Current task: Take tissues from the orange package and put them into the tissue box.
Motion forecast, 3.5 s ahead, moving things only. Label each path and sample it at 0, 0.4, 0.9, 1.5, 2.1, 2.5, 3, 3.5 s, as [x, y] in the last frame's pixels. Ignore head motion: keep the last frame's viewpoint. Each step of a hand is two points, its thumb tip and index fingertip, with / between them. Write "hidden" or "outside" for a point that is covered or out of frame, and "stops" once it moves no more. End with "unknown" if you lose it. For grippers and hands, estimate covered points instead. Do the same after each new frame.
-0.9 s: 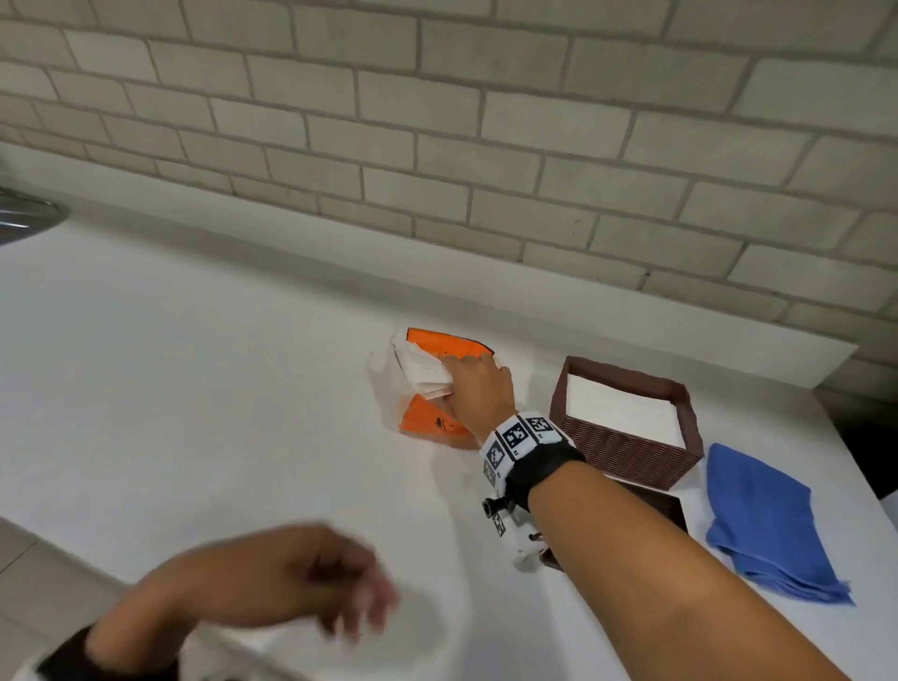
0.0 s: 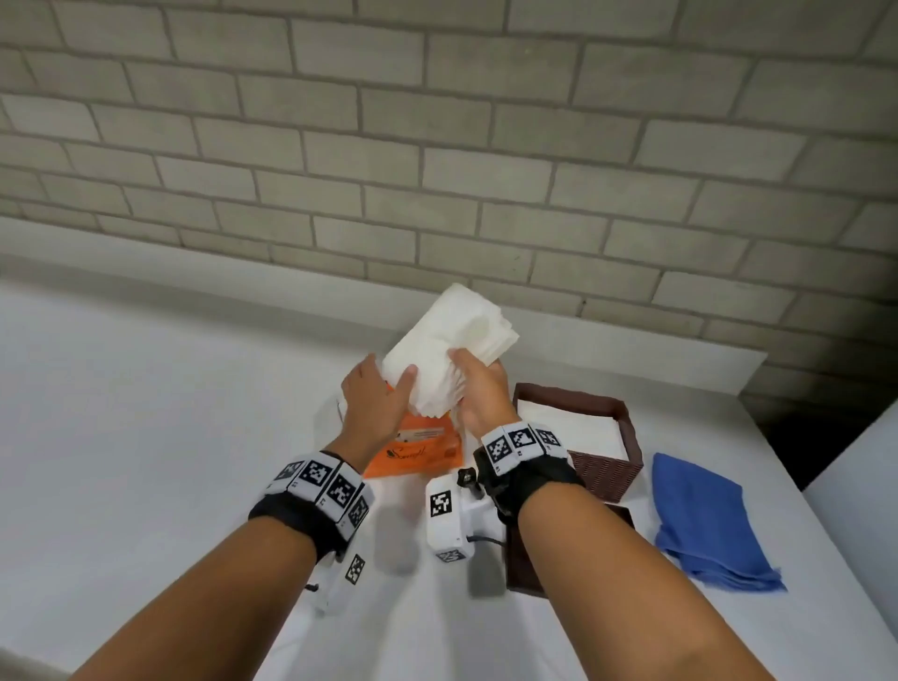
stack of white tissues: [449, 345] [526, 353] [570, 399] [577, 416] [570, 419] [558, 421] [551, 420] hidden
left hand: [408, 365]/[371, 354] [513, 348]/[524, 355] [575, 377]/[569, 382] [538, 393]/[533, 385] [531, 399]/[531, 369] [552, 424]/[536, 404] [526, 440]/[521, 409] unknown
right hand: [445, 357]/[449, 347] [528, 365]/[518, 347] [609, 373]/[604, 390] [621, 404]/[630, 390] [597, 417]/[619, 405] [568, 418]/[587, 405] [557, 422]/[581, 402] unknown

